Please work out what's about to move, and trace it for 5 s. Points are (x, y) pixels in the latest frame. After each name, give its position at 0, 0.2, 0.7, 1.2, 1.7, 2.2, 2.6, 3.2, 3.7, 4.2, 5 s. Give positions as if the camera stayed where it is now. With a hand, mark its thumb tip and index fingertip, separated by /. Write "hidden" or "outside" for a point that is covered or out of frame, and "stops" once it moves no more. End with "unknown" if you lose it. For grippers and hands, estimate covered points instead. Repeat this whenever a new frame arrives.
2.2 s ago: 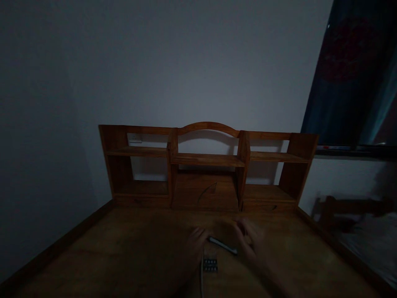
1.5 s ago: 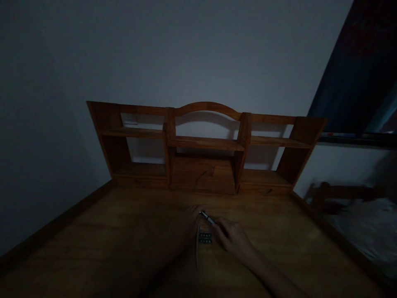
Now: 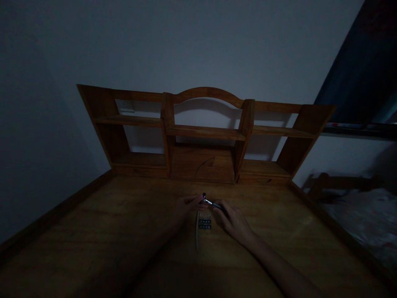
silver and black razor handle: (215, 204) (215, 204) (214, 205) (218, 205) (225, 204) (221, 205) (220, 207) (222, 207) (223, 205) (228, 203) (225, 201)
small dark razor cartridge: (203, 197) (202, 197) (204, 197) (210, 195) (216, 192) (212, 196) (205, 204) (202, 201) (206, 208) stops
left hand: (202, 196)/(206, 200) (201, 196)/(206, 199) (198, 200)/(201, 197) (199, 196)/(207, 198) (192, 189)/(212, 190) (195, 191)/(209, 191) (201, 203)/(206, 200) (205, 210)/(211, 200) (188, 188)/(207, 190) (200, 206)/(201, 198) (205, 208)/(205, 206)
right hand: (218, 211)/(214, 209) (218, 210)/(214, 208) (216, 209)/(214, 209) (220, 203)/(217, 212) (225, 198)/(225, 211) (221, 200)/(225, 214) (219, 202)/(225, 217) (220, 201)/(225, 215) (223, 199)/(225, 214) (226, 197)/(228, 210) (220, 203)/(221, 209)

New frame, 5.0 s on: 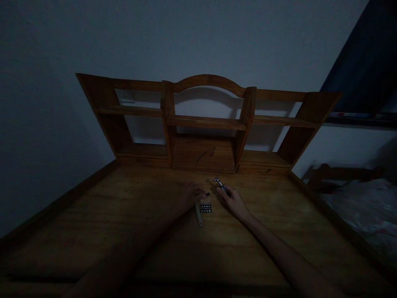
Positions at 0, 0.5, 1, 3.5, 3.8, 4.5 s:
silver and black razor handle: (224, 188) (230, 185) (228, 188) (235, 184) (233, 183) (227, 179)
pale toothbrush: (198, 212) (200, 215) (200, 215) (200, 215) (195, 211) (193, 180)
left hand: (206, 195)/(205, 193) (207, 194)/(208, 194) (207, 200)/(209, 200) (211, 194)/(209, 193) (192, 192)/(190, 178) (194, 180)/(198, 175)
right hand: (219, 190)/(220, 195) (226, 186)/(225, 192) (224, 189)/(224, 195) (231, 185)/(227, 189) (231, 184)/(226, 186) (228, 185)/(224, 181)

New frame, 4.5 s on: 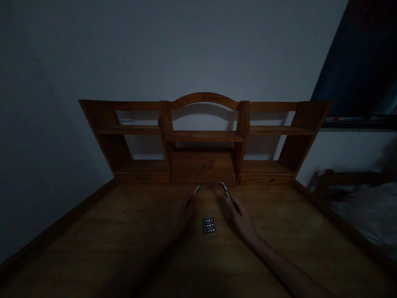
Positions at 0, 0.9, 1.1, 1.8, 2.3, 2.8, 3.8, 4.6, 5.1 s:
silver and black razor handle: (228, 194) (219, 208) (221, 206) (223, 207) stops
pale toothbrush: (192, 197) (199, 197) (201, 196) (200, 198) (204, 193) (204, 195) (199, 194) (197, 192) (202, 195)
left hand: (194, 197)/(198, 190) (197, 204)/(201, 189) (199, 203)/(202, 188) (199, 201)/(204, 195) (199, 202)/(203, 187) (199, 202)/(204, 191) (198, 199)/(201, 192) (196, 197)/(199, 189) (199, 200)/(202, 192)
right hand: (229, 201)/(224, 196) (223, 205)/(220, 219) (224, 203)/(222, 218) (227, 201)/(226, 218) (228, 201)/(232, 215) stops

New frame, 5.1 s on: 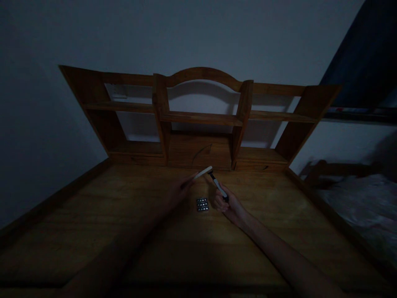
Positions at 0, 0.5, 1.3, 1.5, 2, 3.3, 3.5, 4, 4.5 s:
left hand: (194, 181)/(197, 174) (195, 182)/(199, 177) (194, 181)/(197, 177) (193, 180)/(196, 176) (195, 181)/(197, 178) (194, 180)/(197, 178) (192, 179)/(195, 178) (194, 180)/(197, 183) (196, 182)/(198, 186)

